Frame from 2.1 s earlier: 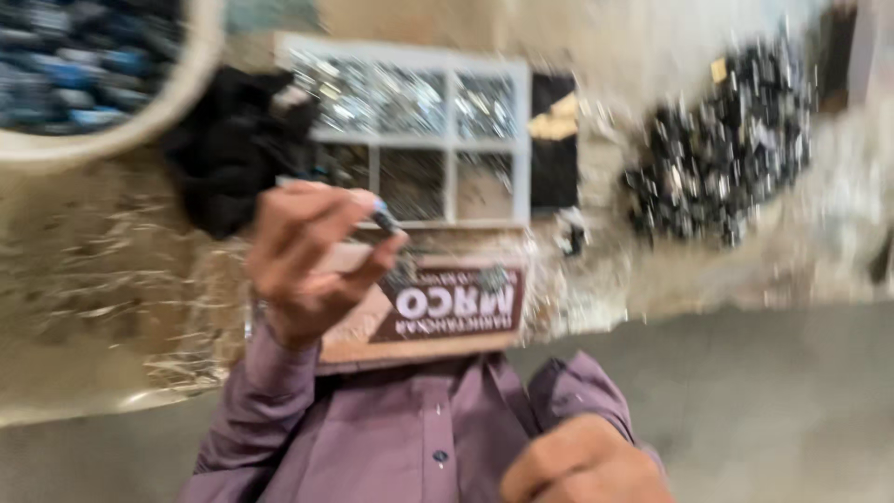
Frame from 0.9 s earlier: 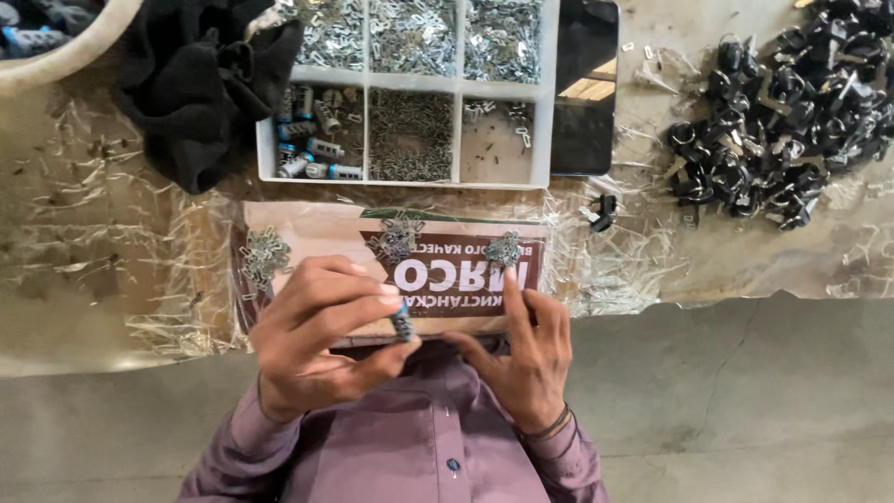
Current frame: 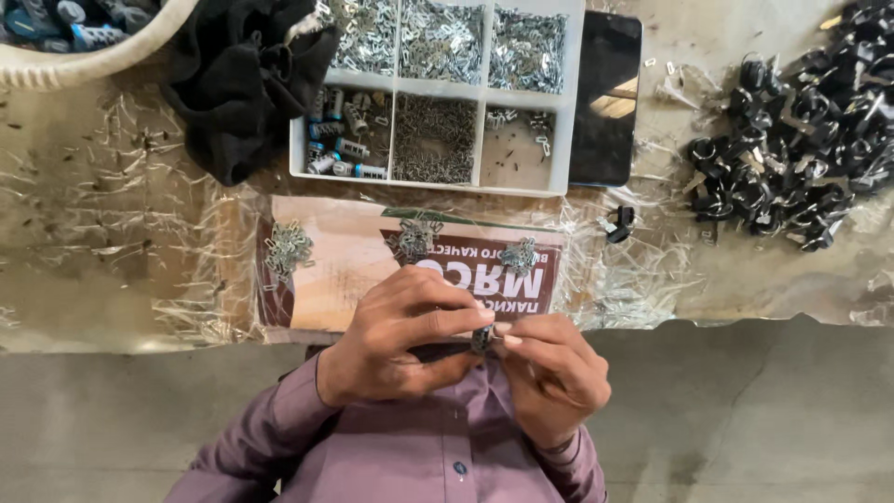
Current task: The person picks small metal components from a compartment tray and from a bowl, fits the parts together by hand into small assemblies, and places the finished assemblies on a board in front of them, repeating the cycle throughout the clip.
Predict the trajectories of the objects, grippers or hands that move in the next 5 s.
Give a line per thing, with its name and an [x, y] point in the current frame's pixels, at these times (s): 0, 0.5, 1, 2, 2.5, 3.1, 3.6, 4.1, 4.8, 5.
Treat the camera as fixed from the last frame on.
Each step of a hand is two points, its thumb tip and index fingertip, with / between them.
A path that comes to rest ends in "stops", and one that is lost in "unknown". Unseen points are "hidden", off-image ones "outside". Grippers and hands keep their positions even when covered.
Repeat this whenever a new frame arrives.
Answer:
small metal lock cylinder with blue cap: [482, 338] [485, 323] [487, 328] [508, 324] [512, 314] [511, 311] [500, 324] [487, 338] [461, 299] [472, 309]
left hand: [473, 358]/[484, 316] [476, 344]/[493, 302] [472, 346]/[497, 303] [495, 354]/[516, 310] outside outside [510, 344]/[540, 312] [474, 346]/[492, 313] [452, 316]/[464, 279] [460, 326]/[476, 288]
right hand: [500, 339]/[513, 336] [497, 320]/[505, 310] [503, 325]/[504, 317] [516, 328]/[523, 312] [521, 321]/[532, 302] [521, 316]/[536, 299] [528, 316]/[541, 301] [497, 339]/[506, 316] [489, 333]/[492, 324] [506, 335]/[513, 329]

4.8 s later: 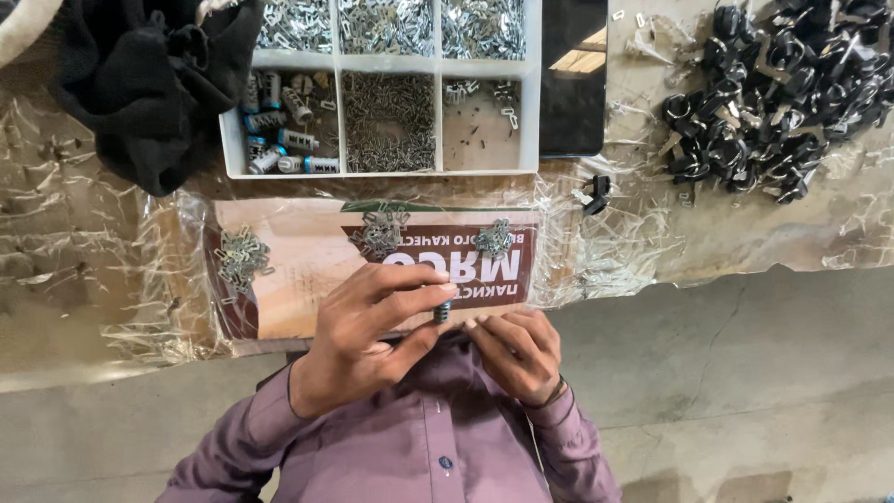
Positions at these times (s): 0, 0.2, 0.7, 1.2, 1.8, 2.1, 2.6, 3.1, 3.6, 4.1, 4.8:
small metal lock cylinder with blue cap: [443, 309] [456, 317] [454, 330] [454, 336] [452, 327] [456, 335] [447, 341] [429, 343] [377, 310] [431, 321] [437, 322]
left hand: [435, 326]/[445, 290] [445, 335]/[458, 297] [450, 350]/[453, 310] [444, 350]/[458, 316] [449, 342]/[454, 310] [449, 354]/[457, 318] [444, 358]/[445, 319] [420, 358]/[423, 318] [380, 325]/[367, 287] [427, 340]/[429, 301] [426, 345]/[433, 300]
right hand: [475, 330]/[478, 323] [493, 332]/[500, 327] [476, 322]/[484, 321] [476, 325]/[479, 306] [471, 347]/[478, 331] [489, 327]/[500, 322] [463, 330]/[468, 326] [449, 330]/[453, 301] [406, 323]/[422, 260] [474, 315]/[483, 310] [459, 320]/[483, 319]

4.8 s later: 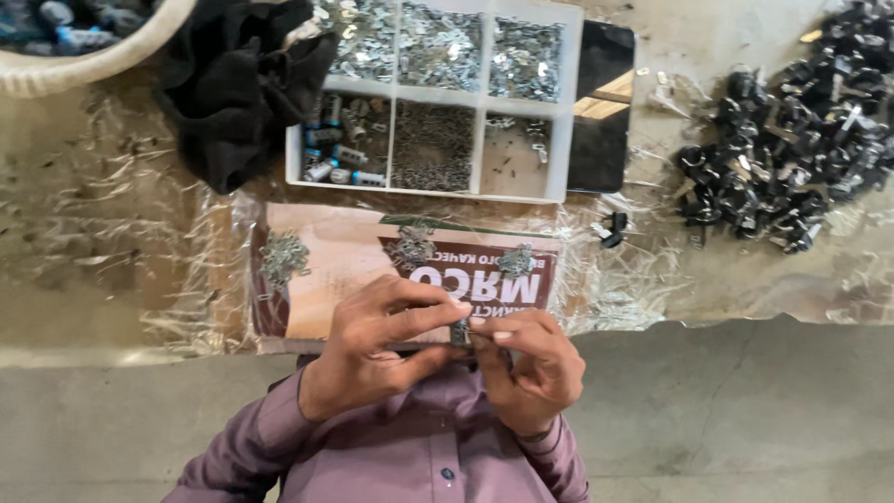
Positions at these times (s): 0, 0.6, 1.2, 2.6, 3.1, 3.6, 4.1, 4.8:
small metal lock cylinder with blue cap: [460, 331] [435, 352] [225, 320] [455, 338] [465, 342] [465, 339] stops
left hand: [446, 354]/[459, 309] [425, 365]/[429, 325] [250, 333]/[205, 305] [447, 358]/[454, 320] [459, 359]/[464, 319] [457, 358]/[465, 317] [459, 359]/[466, 315] [460, 347]/[465, 313]
right hand: [479, 333]/[503, 332] [449, 345]/[455, 324] [310, 355]/[306, 300] [492, 333]/[495, 326] [478, 350]/[484, 340] [479, 348]/[487, 340] [490, 344]/[484, 340] [471, 339]/[480, 327]

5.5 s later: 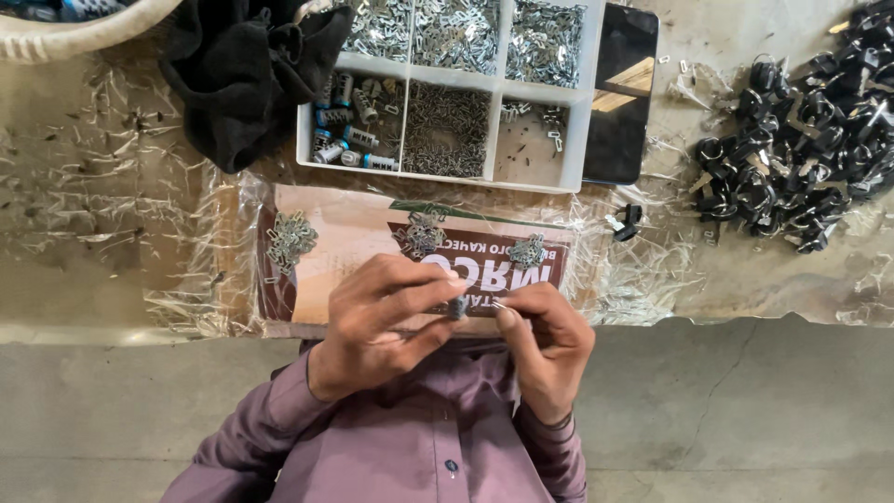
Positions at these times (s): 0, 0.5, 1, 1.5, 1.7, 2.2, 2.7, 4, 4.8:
small metal lock cylinder with blue cap: [457, 306] [415, 278] [438, 289] [467, 324] [469, 326] [471, 324] [466, 325] [455, 320] [471, 317]
left hand: [449, 320]/[455, 283] [425, 291]/[413, 252] [442, 304]/[435, 264] [464, 341]/[468, 304] [458, 342]/[470, 304] [461, 343]/[473, 303] [451, 337]/[463, 298] [447, 340]/[455, 297] [455, 340]/[471, 291]
right hand: [502, 310]/[504, 303] [516, 296]/[535, 277] [475, 334]/[518, 287] [515, 331]/[533, 326] [493, 333]/[513, 328] [487, 333]/[493, 322] [472, 331]/[485, 305] [482, 327]/[494, 324] [487, 324]/[494, 318]

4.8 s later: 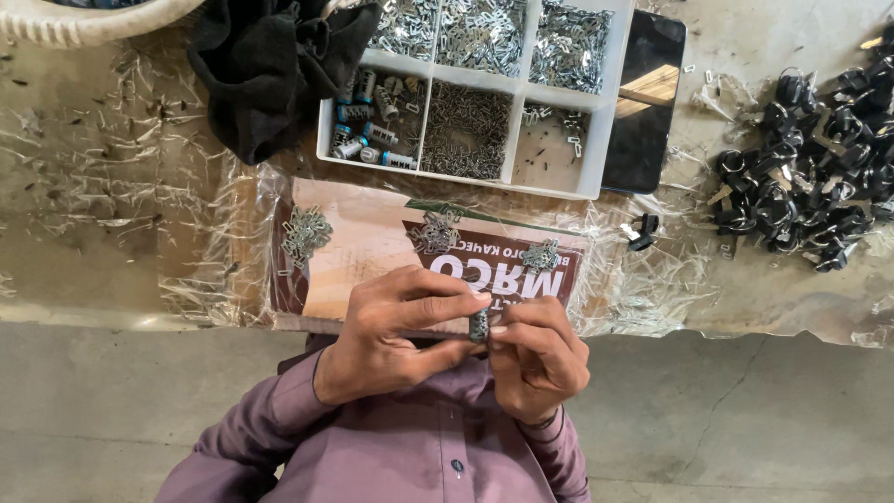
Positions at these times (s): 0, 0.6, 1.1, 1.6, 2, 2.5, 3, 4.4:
small metal lock cylinder with blue cap: [478, 324] [480, 319] [477, 310] [464, 300] [462, 297] [467, 300] hidden [477, 279]
black-headed keys on a ring: [643, 232] [643, 232] [643, 232] [643, 232] [643, 232] [643, 232] [643, 232] [609, 284]
left hand: [461, 345]/[480, 298] [465, 337]/[487, 295] [463, 332]/[482, 285] [449, 326]/[468, 273] [451, 317]/[469, 271] [460, 318]/[468, 273] [464, 319]/[490, 283] [471, 287]/[480, 262]
right hand: [494, 331]/[501, 326] [489, 315]/[526, 335] [489, 312]/[518, 317] [486, 314]/[518, 318] [475, 303]/[509, 324] [492, 307]/[528, 289] [495, 309]/[505, 284] [619, 279]/[635, 270]

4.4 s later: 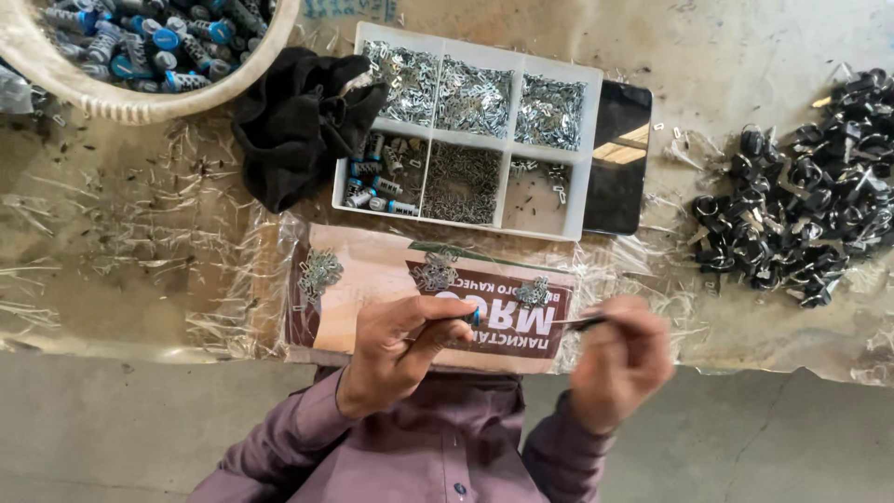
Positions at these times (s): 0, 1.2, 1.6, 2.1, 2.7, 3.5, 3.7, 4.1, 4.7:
small metal lock cylinder with blue cap: [465, 319] [430, 329] [420, 337] [435, 339] [353, 280] [446, 317] [444, 319] [411, 324] [405, 327]
black-headed keys on a ring: [587, 323] [473, 336] [463, 337] [481, 340] [673, 299] [642, 280] stops
left hand: [460, 326]/[467, 304] [431, 346]/[425, 312] [423, 354]/[413, 319] [438, 356]/[442, 319] [376, 286]/[369, 264] [438, 327]/[441, 303] [434, 325]/[438, 307] [402, 333]/[405, 309] [396, 338]/[396, 315]
right hand: [596, 318]/[608, 311] [475, 321]/[476, 312] [472, 335]/[461, 317] [466, 347]/[473, 335] [680, 302]/[687, 292] [457, 327]/[459, 303] [452, 326]/[456, 307] [423, 328]/[424, 314] [414, 333]/[413, 320]

